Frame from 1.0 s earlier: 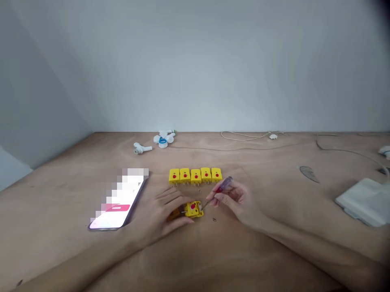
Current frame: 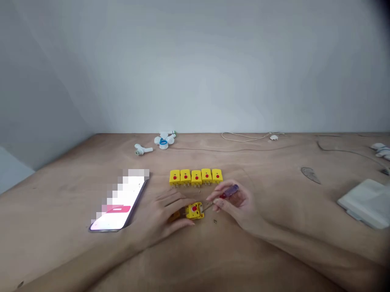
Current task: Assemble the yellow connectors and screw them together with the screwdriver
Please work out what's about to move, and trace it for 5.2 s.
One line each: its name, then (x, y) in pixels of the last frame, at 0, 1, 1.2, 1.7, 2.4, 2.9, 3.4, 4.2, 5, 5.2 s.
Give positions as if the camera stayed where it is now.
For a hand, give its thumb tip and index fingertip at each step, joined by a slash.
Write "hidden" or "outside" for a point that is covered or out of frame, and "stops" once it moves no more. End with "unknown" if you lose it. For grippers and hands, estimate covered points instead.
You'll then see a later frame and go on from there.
purple-handled screwdriver: (222, 196) (221, 195) (222, 195) (221, 195) (227, 189) (229, 190) (233, 188) (235, 186) (225, 185) (225, 184)
left hand: (194, 222)/(198, 202) (194, 221)/(200, 201) (194, 220)/(200, 201) (194, 221)/(200, 201) (194, 220)/(197, 204) (192, 215)/(197, 201) (193, 214)/(197, 202) (191, 213)/(199, 201) (191, 216)/(197, 205) (191, 216)/(197, 205)
right hand: (216, 202)/(216, 195) (220, 197)/(218, 196) (216, 198)/(220, 198) (222, 198)/(217, 197) (227, 180)/(225, 186) (226, 178)/(225, 187) (228, 175)/(224, 185) (231, 171)/(225, 183) (227, 174)/(224, 182) (226, 174)/(223, 182)

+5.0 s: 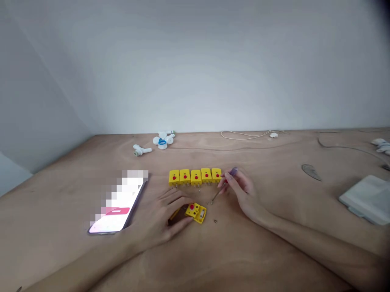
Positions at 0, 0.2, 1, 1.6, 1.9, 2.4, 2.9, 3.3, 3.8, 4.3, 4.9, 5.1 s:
purple-handled screwdriver: (225, 184) (225, 184) (225, 183) (219, 189) (218, 189) (222, 188) (219, 190) (223, 189) (227, 195) (226, 194) (226, 190) (239, 189)
small metal screw: (211, 203) (212, 203) (208, 202) (201, 210) (200, 210) hidden hidden hidden hidden hidden hidden hidden
left hand: (191, 217)/(197, 206) (191, 217)/(197, 205) (191, 219)/(199, 204) (194, 223)/(197, 206) (194, 223)/(199, 207) (194, 223)/(202, 211) (193, 223)/(203, 210) (192, 223)/(203, 215) (192, 220)/(198, 211) (191, 221)/(200, 209) (191, 219)/(195, 206) (191, 215)/(193, 205)
right hand: (226, 174)/(224, 181) (226, 174)/(223, 182) (228, 173)/(224, 177) (221, 179)/(220, 184) (221, 180)/(219, 186) (223, 176)/(222, 184) (221, 181)/(220, 187) (224, 176)/(224, 185) (224, 182)/(224, 193) (224, 179)/(225, 191) (227, 178)/(226, 187) (234, 172)/(231, 184)

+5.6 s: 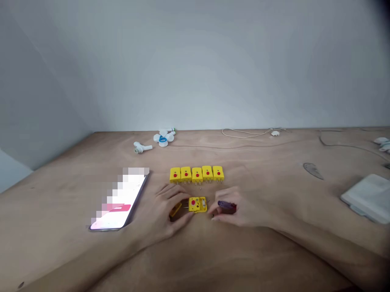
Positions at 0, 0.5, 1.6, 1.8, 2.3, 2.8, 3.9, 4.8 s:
open yellow connector with red dot: (197, 204) (200, 207) (202, 211) (201, 211) (201, 211) (202, 212) (201, 211) (198, 210)
purple-handled screwdriver: (230, 207) (232, 198) (222, 215) (226, 216) (227, 218) (227, 218) (226, 191) (224, 191)
small metal screw: (213, 216) (211, 204) hidden hidden hidden hidden hidden hidden
left hand: (191, 212)/(194, 202) (193, 214)/(196, 203) (196, 220)/(200, 206) (196, 219)/(200, 206) (195, 219)/(200, 206) (196, 220)/(200, 207) (195, 218)/(199, 206) (194, 217)/(195, 204)
right hand: (214, 219)/(211, 218) (212, 204)/(212, 205) (208, 212)/(200, 216) (212, 216)/(200, 217) (213, 221)/(202, 221) (214, 219)/(201, 215) (227, 181)/(221, 193) (218, 195)/(221, 192)

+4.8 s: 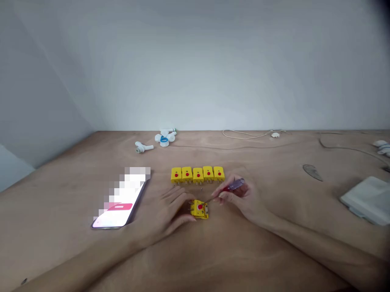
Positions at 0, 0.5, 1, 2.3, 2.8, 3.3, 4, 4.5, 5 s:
right hand: (219, 194)/(223, 192) (226, 187)/(218, 178) (223, 193)/(223, 184) (224, 192)/(220, 182) (222, 193)/(224, 187) (218, 199)/(226, 192) (221, 194)/(223, 188) (219, 194)/(227, 191) (223, 191)/(220, 187)

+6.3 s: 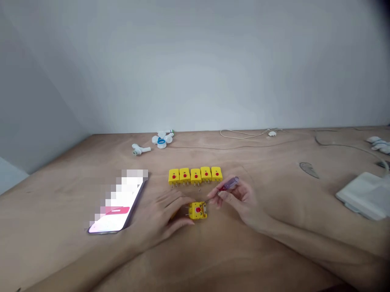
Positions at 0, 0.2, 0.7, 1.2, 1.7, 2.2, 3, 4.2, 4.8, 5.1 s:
right hand: (219, 193)/(219, 192) (216, 195)/(224, 192) (216, 198)/(223, 195) (219, 195)/(218, 193) (221, 192)/(214, 184) (225, 185)/(220, 181) (218, 201)/(218, 201) (220, 200)/(218, 196) (220, 202)/(217, 197) (215, 204)/(223, 199)

